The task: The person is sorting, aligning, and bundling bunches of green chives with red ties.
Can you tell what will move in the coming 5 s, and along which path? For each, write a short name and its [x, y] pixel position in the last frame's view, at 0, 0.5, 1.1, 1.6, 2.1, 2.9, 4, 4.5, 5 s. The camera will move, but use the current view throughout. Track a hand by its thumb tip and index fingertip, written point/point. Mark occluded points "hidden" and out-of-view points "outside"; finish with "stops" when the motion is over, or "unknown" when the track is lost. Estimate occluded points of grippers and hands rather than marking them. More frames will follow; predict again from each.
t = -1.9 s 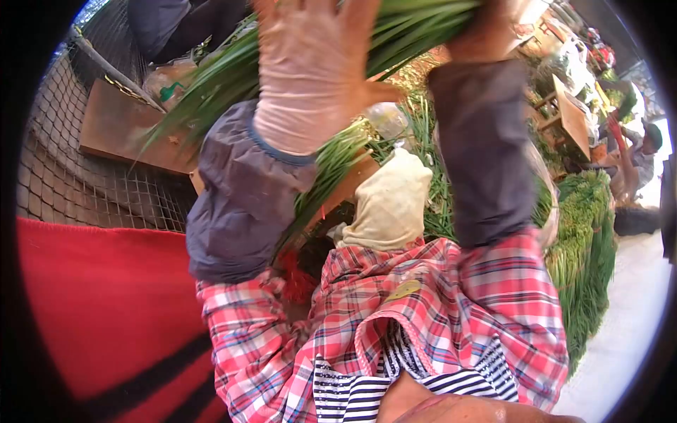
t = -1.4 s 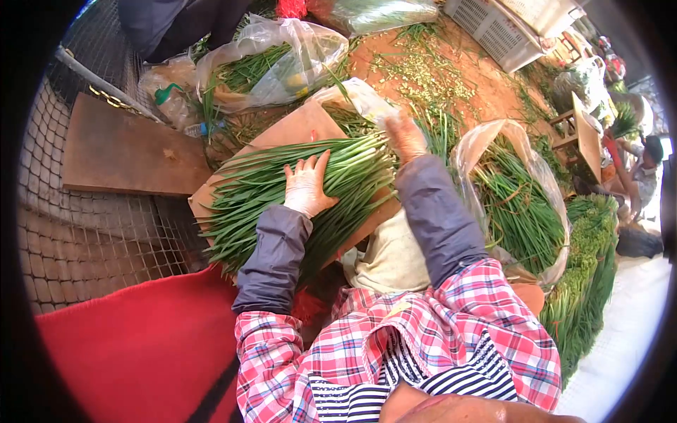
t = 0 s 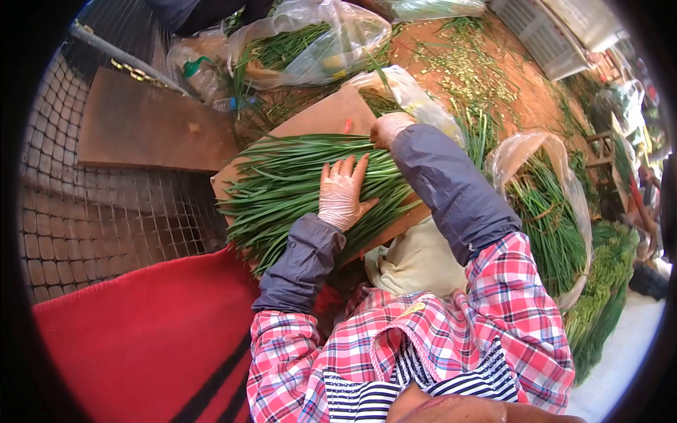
bunch of trimmed green chives: [317, 185] [325, 189] [337, 189] [335, 186] [334, 181] [332, 171] [328, 175] [320, 212] [320, 212]
red plastic tie: [348, 126] [348, 126] [348, 126] [348, 126] [347, 124] [386, 175] [368, 187] [377, 211] [378, 209]
left hand: [373, 200]/[365, 155] [370, 196]/[365, 140] [370, 195]/[357, 142] [379, 221]/[359, 159] [363, 199]/[352, 149] [365, 199]/[348, 146] [365, 136]/[364, 132] [360, 174]/[363, 166] [360, 168]/[357, 162]
right hand: [379, 145]/[379, 139] [406, 135]/[400, 131] [440, 176]/[439, 170] [388, 206]/[382, 200] [388, 222]/[384, 218] [399, 189]/[394, 187] [374, 187]/[371, 181] [383, 211]/[378, 207] [382, 207]/[378, 199]

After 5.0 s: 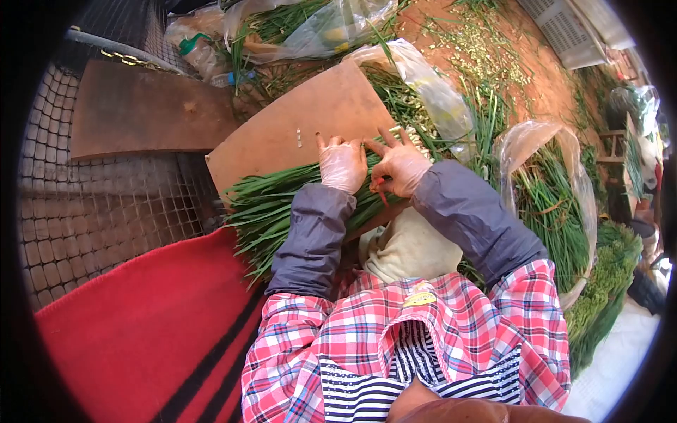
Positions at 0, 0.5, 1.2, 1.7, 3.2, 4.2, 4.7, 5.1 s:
bunch of trimmed green chives: [317, 192] [327, 190] [337, 188] [359, 177] [342, 188] stops
red plastic tie: [379, 190] [378, 185] [371, 183] [382, 132] [404, 165] [408, 167] [407, 166] [411, 180]
left hand: [361, 147]/[358, 140] [326, 148]/[315, 139] [345, 143]/[336, 141] [377, 133]/[373, 130] [394, 148]/[395, 141] stops
right hand: [383, 190]/[379, 181] [379, 188]/[376, 180] [378, 190]/[374, 181] [394, 190]/[390, 187] [396, 159]/[401, 163] [399, 157]/[406, 161] stops

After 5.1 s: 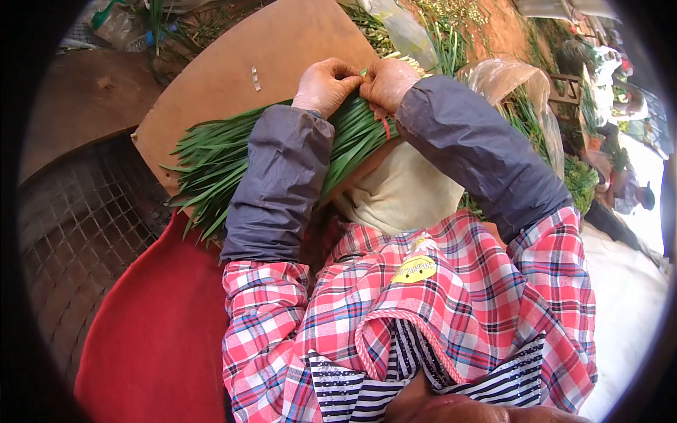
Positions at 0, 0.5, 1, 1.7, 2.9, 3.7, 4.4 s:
bunch of trimmed green chives: [291, 143] [318, 139] [308, 137] [298, 122] [199, 116] outside [377, 58]
red plastic tie: [381, 116] [360, 107] [335, 113] [321, 96] hidden hidden hidden
left hand: [354, 82]/[355, 77] [344, 83]/[343, 79] [322, 88]/[317, 90] [333, 134]/[328, 134] [307, 180]/[283, 120] [319, 145]/[293, 86] [333, 128]/[297, 80]
right hand: [362, 91]/[372, 94] [385, 132]/[353, 68] [350, 126]/[325, 73] [329, 108]/[310, 75] [311, 158]/[328, 66] [341, 181]/[316, 121] [318, 149]/[309, 146]

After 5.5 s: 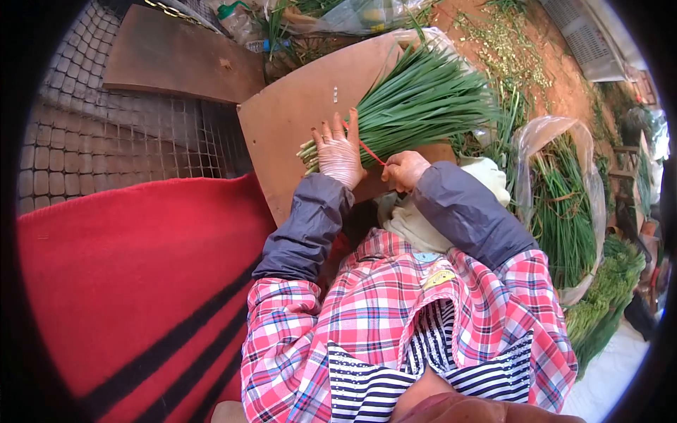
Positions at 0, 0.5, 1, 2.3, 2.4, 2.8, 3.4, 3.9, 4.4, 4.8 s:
bunch of trimmed green chives: [402, 111] [399, 110] [413, 104] [424, 102] [381, 90] [343, 130] [356, 137] [579, 258] [584, 303] [573, 306]
red plastic tie: [367, 149] [351, 130] [358, 134] [378, 162] [357, 163] [357, 125] [363, 118] [538, 243] [565, 283] [556, 288]
left hand: [364, 169]/[350, 110] [363, 161]/[348, 124] [368, 166]/[342, 111] [385, 106]/[380, 97] [337, 100]/[340, 95] [329, 152]/[346, 158] [344, 134]/[343, 96] [507, 229]/[553, 187] [547, 279]/[588, 251] [540, 284]/[580, 260]
right hand: [387, 171]/[383, 179] [347, 144]/[346, 152] [373, 135]/[368, 142] [440, 167]/[427, 160] [442, 169]/[427, 161] [439, 155]/[428, 149] [473, 175]/[462, 161] [594, 320]/[639, 269] [567, 313]/[570, 300] [595, 329]/[594, 317]

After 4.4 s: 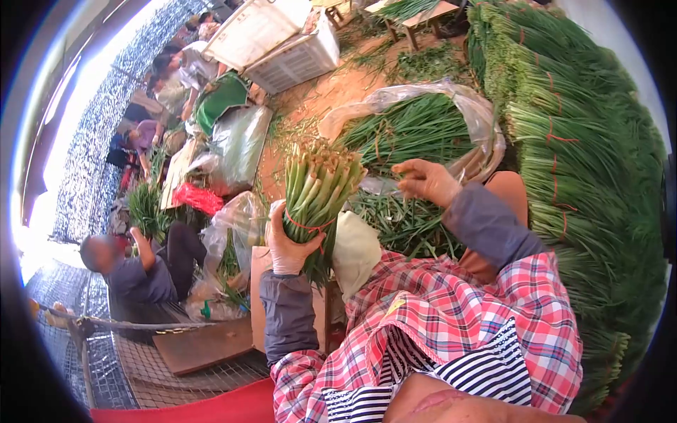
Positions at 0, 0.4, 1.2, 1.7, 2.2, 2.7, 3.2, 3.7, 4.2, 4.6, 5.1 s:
bunch of trimmed green chives: [315, 206] [347, 201] [590, 117] [574, 159] [568, 159] [568, 159] [568, 159] hidden hidden hidden hidden
red plastic tie: [309, 226] [337, 221] [568, 130] [562, 154] [555, 157] [555, 157] [555, 157] hidden hidden hidden hidden
left hand: [322, 235]/[290, 205] [345, 231]/[311, 201] [377, 179]/[372, 137] [373, 216]/[367, 188] [323, 255]/[320, 247] [334, 277]/[332, 271] [343, 310]/[343, 311] [368, 345]/[368, 347] [375, 340]/[375, 341] [378, 343]/[380, 343] [382, 345]/[386, 344]
right hand: [401, 182]/[398, 173] [431, 117]/[423, 123] [599, 148]/[578, 115] [567, 158]/[559, 175] [552, 183]/[550, 191] [542, 165]/[538, 171] [423, 208]/[426, 204] [431, 231]/[428, 228] [431, 238]/[431, 234] [419, 243]/[421, 237] [417, 243]/[416, 241]

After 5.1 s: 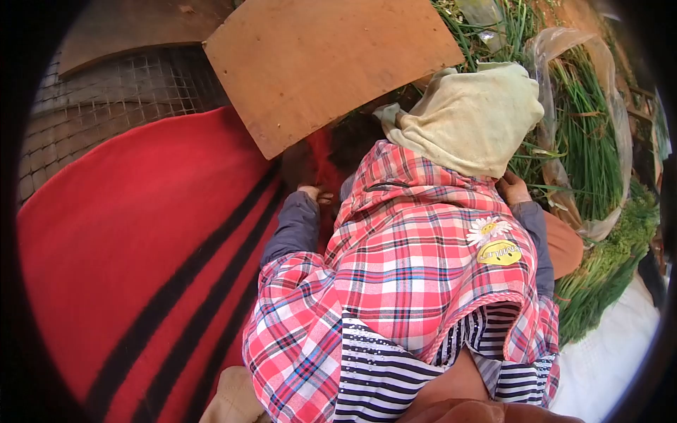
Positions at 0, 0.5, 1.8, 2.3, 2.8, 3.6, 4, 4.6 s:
red plastic tie: hidden hidden [369, 36] [357, 13] stops
handful of untrimmed chives: hidden hidden [615, 133] [603, 116] [590, 115] [651, 126] [606, 129] [628, 117]
left hand: [323, 188]/[325, 188] [328, 219]/[330, 216] outside [594, 189]/[594, 187] [605, 175]/[604, 174] [592, 171]/[589, 167] [592, 170]/[590, 166] [594, 159]/[591, 155]
right hand: [497, 177]/[494, 171] [498, 178]/[495, 170] [595, 179]/[601, 161] [578, 69]/[593, 44] [573, 106]/[586, 70] unknown

